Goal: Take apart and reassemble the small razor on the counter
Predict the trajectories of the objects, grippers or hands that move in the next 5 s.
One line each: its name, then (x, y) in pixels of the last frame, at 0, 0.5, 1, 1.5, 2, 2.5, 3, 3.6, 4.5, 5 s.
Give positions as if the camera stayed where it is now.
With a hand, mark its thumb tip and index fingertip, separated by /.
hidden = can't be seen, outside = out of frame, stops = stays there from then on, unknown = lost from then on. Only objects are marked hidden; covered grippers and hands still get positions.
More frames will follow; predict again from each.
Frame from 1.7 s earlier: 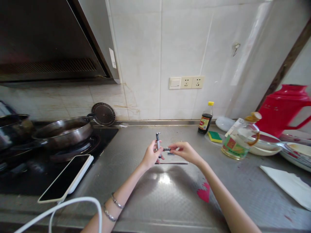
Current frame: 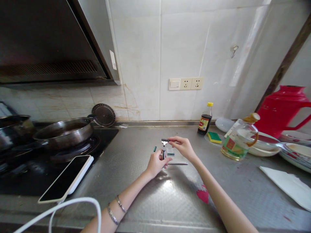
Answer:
black and silver razor handle: (164, 151) (165, 152) (165, 152) (165, 152) (165, 152) (165, 152) (163, 150) (156, 147) (160, 147) (160, 151)
green and black razor cartridge: (165, 140) (164, 141) (164, 141) (164, 141) (165, 142) (165, 142) (163, 139) (153, 135) (160, 137) (160, 142)
left hand: (172, 158)/(165, 158) (173, 159)/(167, 157) (173, 158)/(167, 157) (172, 158)/(166, 158) (172, 157)/(167, 159) (172, 156)/(167, 160) (168, 152)/(166, 154) (158, 144)/(162, 144) (151, 141)/(154, 142) (147, 141)/(150, 142)
right hand: (170, 143)/(167, 140) (169, 143)/(166, 141) (169, 144)/(166, 142) (169, 144)/(166, 142) (170, 145)/(167, 143) (170, 145)/(167, 144) (169, 144)/(167, 137) (160, 157)/(165, 163) (163, 155)/(166, 161) (162, 157)/(163, 158)

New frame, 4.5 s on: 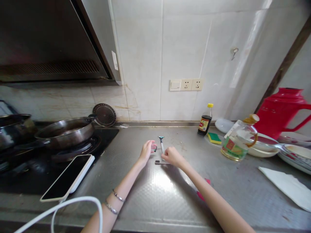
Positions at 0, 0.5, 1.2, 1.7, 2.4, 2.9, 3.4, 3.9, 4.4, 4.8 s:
black and silver razor handle: (162, 147) (161, 151) (162, 151) (166, 152) stops
green and black razor cartridge: (155, 150) (155, 150) (155, 150) (155, 150) (155, 146) (163, 146) (163, 149) (166, 144) (164, 144) (163, 146)
left hand: (152, 141)/(155, 142) (148, 141)/(151, 142) (151, 145)/(153, 144) (154, 152)/(158, 147) (156, 150)/(159, 143) (163, 151)/(164, 138) (164, 153)/(165, 141) (160, 145)/(160, 141) (161, 145)/(163, 146) (161, 147)/(162, 149)
right hand: (163, 155)/(167, 161) (163, 157)/(164, 158) (162, 151)/(167, 158) (173, 142)/(173, 150) (172, 143)/(172, 150) (169, 143)/(168, 148) (164, 148)/(163, 150) (166, 144)/(166, 146) (165, 144)/(164, 145) (167, 145)/(165, 143)

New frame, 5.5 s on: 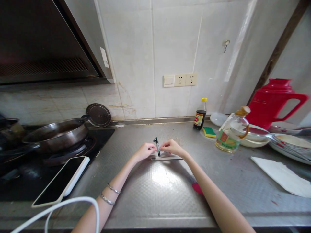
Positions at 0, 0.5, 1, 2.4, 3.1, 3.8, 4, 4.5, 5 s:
green and black razor cartridge: (159, 150) (161, 147) (166, 146) stops
gray toothbrush: (167, 159) (167, 159) (167, 159) (167, 159) (167, 159) (168, 160) (169, 160) (194, 149) (207, 153)
left hand: (157, 149)/(157, 152) (159, 150)/(160, 148) (159, 151)/(160, 149) (154, 146)/(156, 147) (148, 141)/(148, 143) (147, 146)/(147, 148) (149, 147)/(149, 149) (158, 146)/(153, 151) (162, 149)/(158, 153)
right hand: (160, 149)/(160, 151) (165, 146)/(164, 148) (168, 144)/(168, 145) (168, 142)/(166, 142) (173, 160)/(169, 157) (172, 159)/(170, 160) (172, 160)/(171, 161) (196, 151)/(196, 152) (208, 155)/(209, 157)

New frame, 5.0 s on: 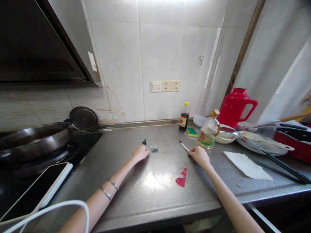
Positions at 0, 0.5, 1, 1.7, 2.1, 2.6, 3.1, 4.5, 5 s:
black and silver razor handle: (146, 148) (146, 147) (151, 143) (163, 142) (180, 145) (178, 146) (179, 148) stops
green and black razor cartridge: (144, 141) (144, 141) (152, 133) (165, 134) (178, 136) (175, 141) stops
green and black razor cartridge: (154, 148) (154, 148) (154, 148) (154, 148) (154, 148) (154, 148) (154, 149) (186, 145) (191, 147)
clear plastic cartridge case: (154, 149) (154, 149) (154, 149) (154, 149) (154, 149) (154, 149) (154, 149) (186, 146) (191, 149)
left hand: (149, 150)/(146, 154) (148, 151)/(146, 152) (151, 149)/(148, 150) (164, 152)/(161, 151) (155, 147)/(152, 151) (152, 153)/(152, 147) (153, 153)/(154, 146) (158, 153)/(158, 142) (147, 149)/(147, 143)
right hand: (189, 153)/(190, 154) (186, 149)/(189, 152) (165, 145)/(166, 151) (161, 144)/(163, 148) (179, 144)/(180, 149) (179, 148)/(180, 149) (178, 144)/(180, 148) (189, 150)/(184, 143) (194, 151)/(188, 145)

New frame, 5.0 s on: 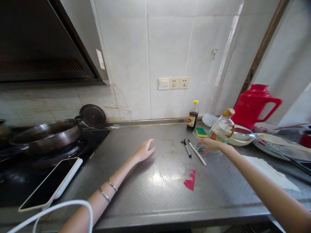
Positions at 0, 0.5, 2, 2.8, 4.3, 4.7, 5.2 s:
left hand: (154, 148)/(154, 142) (154, 149)/(155, 145) (152, 152)/(155, 149) (152, 152)/(155, 148) (145, 150)/(148, 145) (142, 148)/(140, 141) (142, 149)/(141, 144)
right hand: (205, 152)/(197, 146) (192, 146)/(196, 150) (200, 152)/(202, 156) (195, 154)/(198, 156) (183, 144)/(179, 138) (167, 147)/(168, 149) (167, 148)/(169, 150)

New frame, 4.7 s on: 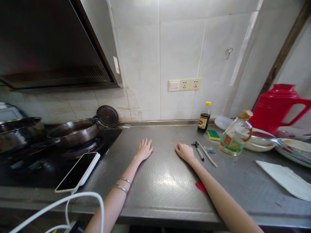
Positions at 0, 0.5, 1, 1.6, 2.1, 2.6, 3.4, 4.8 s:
black and silver razor handle: (199, 152) (199, 152) (199, 152) (199, 152) (199, 152) (199, 151) (170, 140) (156, 147)
green and black razor cartridge: (194, 143) (194, 143) (194, 143) (194, 143) (194, 143) (194, 142) (170, 131) (157, 140)
right hand: (177, 147)/(179, 149) (178, 148)/(179, 150) (179, 148)/(180, 151) (187, 143)/(188, 144) (199, 149)/(200, 148) (198, 149)/(200, 148) (169, 141)/(171, 142) (208, 155)/(210, 156)

